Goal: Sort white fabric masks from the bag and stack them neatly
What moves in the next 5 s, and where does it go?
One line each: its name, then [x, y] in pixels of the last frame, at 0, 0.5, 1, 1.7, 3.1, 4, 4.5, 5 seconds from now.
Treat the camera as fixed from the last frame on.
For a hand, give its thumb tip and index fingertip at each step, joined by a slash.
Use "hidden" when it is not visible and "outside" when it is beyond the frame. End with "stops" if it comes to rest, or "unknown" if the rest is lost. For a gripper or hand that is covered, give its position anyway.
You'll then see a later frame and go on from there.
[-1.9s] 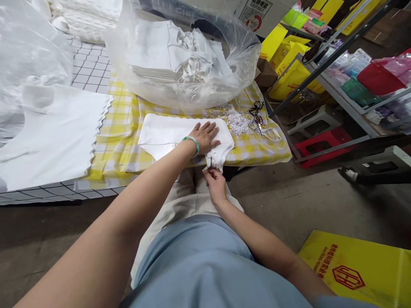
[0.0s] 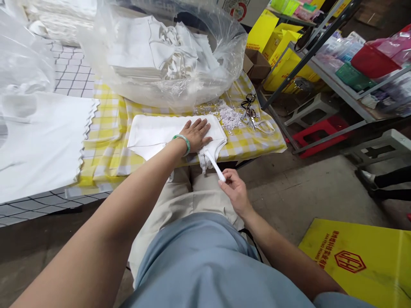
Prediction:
small stack of white strapped fabric pieces: [173, 136] [174, 134] [182, 139] [181, 137] [183, 135] [182, 135] [180, 135] [179, 134]
right hand: [220, 182]/[222, 182] [209, 180]/[212, 182] [227, 176]/[231, 168] [136, 142]/[128, 134] [139, 145]/[131, 133] [191, 102]/[188, 100] [209, 124]/[219, 124] [208, 123]/[208, 118]

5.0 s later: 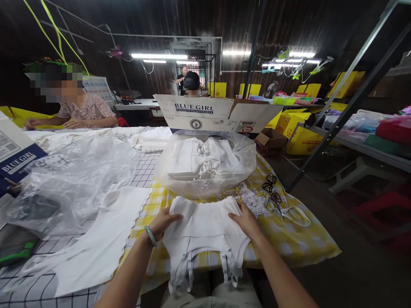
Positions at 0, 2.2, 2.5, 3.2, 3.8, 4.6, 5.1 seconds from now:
small stack of white strapped fabric pieces: [204, 229] [184, 160] [191, 160] [192, 156] [187, 155] stops
thin stack of white scalloped fabric pieces: [106, 240] [106, 240] [106, 240] [106, 240] [120, 246] [64, 201] [198, 233]
left hand: [185, 214]/[184, 212] [180, 170]/[178, 166] [183, 150]/[185, 148] [185, 155]/[185, 147] [132, 201]/[140, 190] unknown
right hand: [231, 213]/[232, 206] [180, 140]/[179, 138] [182, 137]/[182, 139] [180, 142]/[183, 141] [145, 200]/[144, 195] [151, 251]/[152, 236] [229, 220]/[229, 219]

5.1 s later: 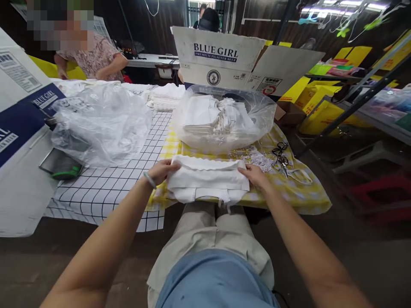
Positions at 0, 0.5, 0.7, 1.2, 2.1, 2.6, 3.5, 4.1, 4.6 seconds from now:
thin stack of white scalloped fabric pieces: [208, 180] [208, 179] [208, 178] [206, 177] [208, 176] [208, 175] [212, 170] [222, 150] [260, 90]
left hand: [182, 169]/[181, 166] [181, 166]/[177, 164] [181, 166]/[177, 165] [181, 166]/[178, 159] [179, 162]/[179, 162] [182, 164]/[179, 162] [176, 157]/[171, 148] [158, 124]/[159, 119] [186, 75]/[180, 74]
right hand: [238, 170]/[237, 169] [238, 171]/[241, 170] [237, 171]/[239, 170] [235, 177]/[231, 173] [236, 168]/[237, 168] [236, 170]/[238, 169] [254, 165]/[251, 163] [282, 142]/[272, 139] [320, 79]/[312, 77]

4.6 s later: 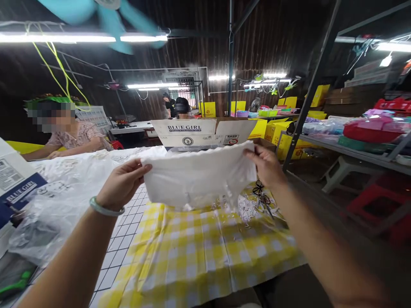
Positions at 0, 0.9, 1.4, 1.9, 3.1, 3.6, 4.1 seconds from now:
thin stack of white scalloped fabric pieces: [199, 177] [214, 169] [214, 171] [217, 170] [212, 159] stops
left hand: [152, 166]/[149, 164] [213, 149]/[215, 150] [217, 153]/[218, 153] [221, 163]/[218, 158] [191, 160]/[185, 156] [192, 161]/[186, 156] [167, 185]/[167, 180]
right hand: [244, 152]/[242, 149] [226, 178]/[224, 173] [226, 179]/[228, 171] [232, 157]/[234, 149] [195, 162]/[195, 161] [196, 159]/[195, 160] [184, 159]/[183, 160]

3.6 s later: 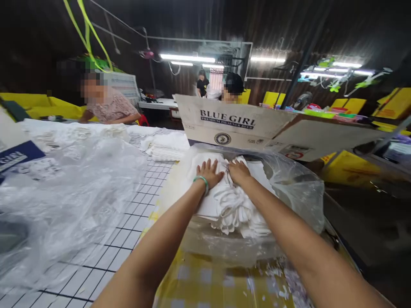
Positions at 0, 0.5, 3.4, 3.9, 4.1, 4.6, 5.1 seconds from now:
thick stack of white scalloped fabric pieces: [168, 143] [168, 143] [166, 146] [155, 159] [154, 157] [144, 147] [102, 142]
left hand: [223, 171]/[215, 160] [183, 232]/[185, 211] [151, 144]/[154, 148] [138, 161]/[141, 165] [136, 159]/[139, 164] [136, 155]/[122, 154] [99, 125]/[103, 103]
right hand: [229, 169]/[225, 167] [219, 177]/[216, 176] unknown

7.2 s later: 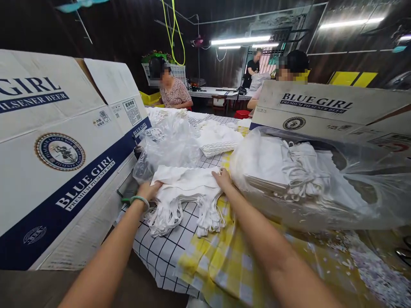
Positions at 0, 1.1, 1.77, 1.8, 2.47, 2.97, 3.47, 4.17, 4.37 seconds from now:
small batch of white scalloped fabric pieces: hidden hidden hidden hidden [174, 176] [259, 259] [322, 302] [301, 281] [301, 281]
left hand: [163, 181]/[158, 186] [201, 178]/[206, 169] [208, 171]/[206, 171] [208, 171]/[206, 171] unknown
right hand: [213, 173]/[220, 169] [207, 176]/[206, 170] [207, 168]/[210, 166] [207, 168]/[208, 168] [183, 150]/[186, 149] unknown

